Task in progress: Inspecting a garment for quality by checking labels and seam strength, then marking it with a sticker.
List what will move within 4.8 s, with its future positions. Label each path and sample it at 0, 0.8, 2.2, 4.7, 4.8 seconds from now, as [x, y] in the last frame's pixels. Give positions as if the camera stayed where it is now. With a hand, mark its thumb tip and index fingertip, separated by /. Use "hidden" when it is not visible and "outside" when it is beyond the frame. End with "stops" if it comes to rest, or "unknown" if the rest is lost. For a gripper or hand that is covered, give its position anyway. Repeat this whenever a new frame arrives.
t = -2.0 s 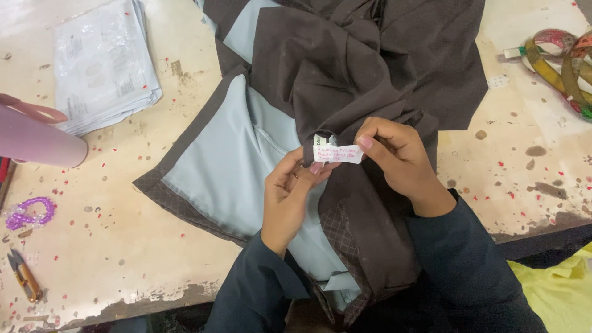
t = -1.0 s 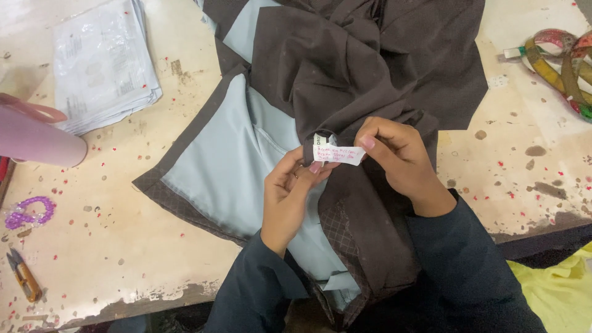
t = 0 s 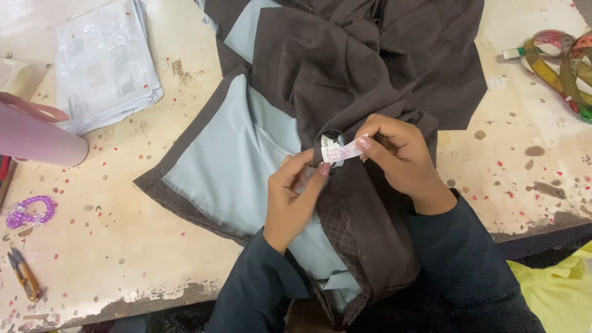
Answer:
dark brown garment with light blue lining: [325, 128] [327, 128] [323, 130] [340, 118] [338, 127]
left hand: [325, 168]/[326, 151] [330, 162]/[334, 156] [332, 164]/[335, 150] [201, 177]/[197, 165] [220, 182]/[208, 162]
right hand: [359, 138]/[353, 148] [368, 129]/[363, 153] [340, 200]/[344, 191] [466, 207]/[460, 193] [453, 218]/[447, 200]

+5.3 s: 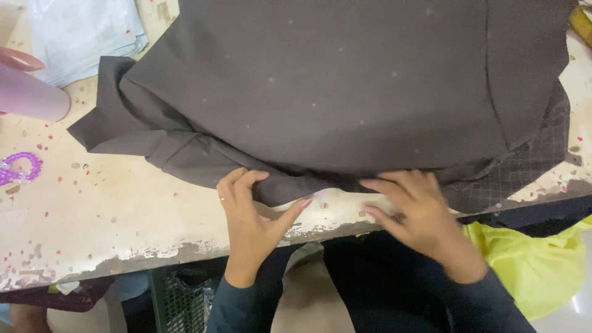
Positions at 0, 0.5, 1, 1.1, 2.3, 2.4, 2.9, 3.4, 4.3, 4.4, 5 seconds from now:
dark brown garment with light blue lining: [338, 100] [342, 101] [343, 103] [345, 104] [331, 122] [330, 128] [326, 137] [326, 137] [323, 123] [323, 123] [331, 117]
left hand: [304, 200]/[265, 176] [312, 184]/[313, 172] [350, 213]/[325, 171] [356, 215]/[332, 173] [220, 203]/[212, 201] [195, 215]/[198, 212] [222, 244]/[234, 234] [346, 247]/[335, 204] [321, 240]/[305, 186] [322, 241]/[304, 187] [369, 226]/[385, 216]
right hand: [366, 211]/[365, 186] [344, 169]/[350, 185] [340, 176]/[359, 188] [340, 175]/[359, 188] [415, 198]/[398, 196] [440, 196]/[424, 195] [486, 209]/[460, 191] [384, 235]/[380, 202] [468, 195]/[458, 178] [468, 194]/[458, 179] [399, 188]/[394, 186]

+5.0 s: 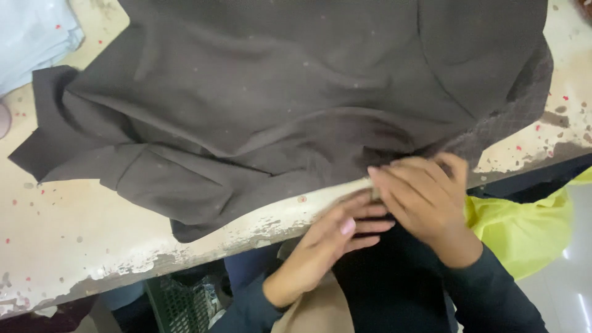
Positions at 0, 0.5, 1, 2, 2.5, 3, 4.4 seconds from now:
dark brown garment with light blue lining: [296, 104] [300, 118] [298, 126] [292, 130] stops
left hand: [349, 221]/[366, 207] [321, 224]/[345, 254] [328, 244]/[342, 219] [325, 248]/[335, 225] [331, 244]/[334, 227] [341, 246]/[338, 234] [347, 243]/[349, 241]
right hand: [378, 176]/[373, 174] [365, 236]/[380, 195] [365, 251]/[382, 207] stops

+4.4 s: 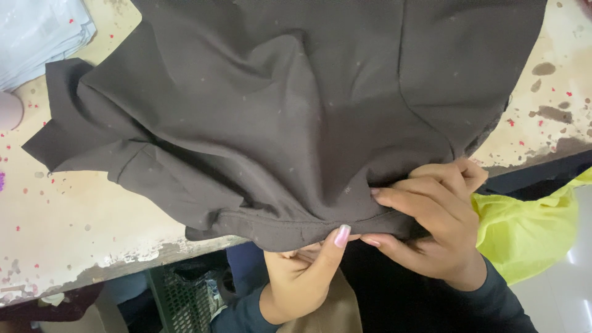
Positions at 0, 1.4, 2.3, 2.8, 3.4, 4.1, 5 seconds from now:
dark brown garment with light blue lining: [298, 122] [297, 121] [297, 102] [319, 108] [325, 111] [314, 117] [306, 147]
left hand: [347, 231]/[348, 229] [353, 225]/[358, 233] [303, 209]/[322, 237] [225, 232]/[251, 234] [234, 247]/[229, 219] [113, 244]/[101, 204] [111, 306]/[90, 301]
right hand: [364, 236]/[378, 197] [350, 214]/[387, 214] [382, 190]/[387, 172] [486, 161]/[494, 167] [509, 144]/[519, 134] [463, 200]/[445, 186] [456, 260]/[435, 252]

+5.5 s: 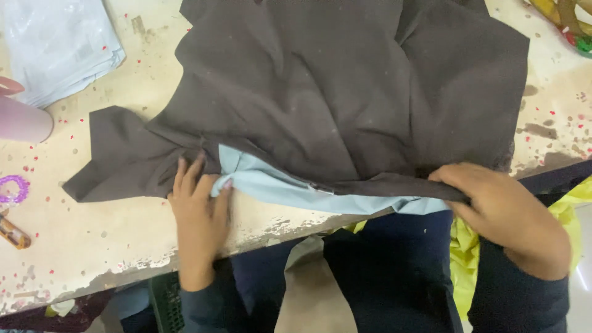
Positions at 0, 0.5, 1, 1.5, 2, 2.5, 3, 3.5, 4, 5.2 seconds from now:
dark brown garment with light blue lining: [319, 111] [309, 94] [318, 91] [332, 100] [317, 110] [316, 113] [314, 116] [313, 121] [320, 125] [312, 128]
left hand: [230, 189]/[224, 178] [158, 91]/[102, 61] [310, 145]/[298, 131] [148, 170]/[158, 153] [304, 212]/[310, 180] [320, 194]/[301, 184] [303, 226]/[293, 224] [299, 183]/[296, 175] [261, 193]/[261, 194] [281, 199]/[273, 215]
right hand: [444, 205]/[428, 188] [436, 58]/[461, 17] [495, 90]/[500, 85] [579, 57]/outside [448, 176]/[428, 164] [417, 163]/[421, 167] [416, 208]/[414, 203] [435, 170]/[426, 154] [458, 162]/[435, 166] [414, 169]/[421, 184]

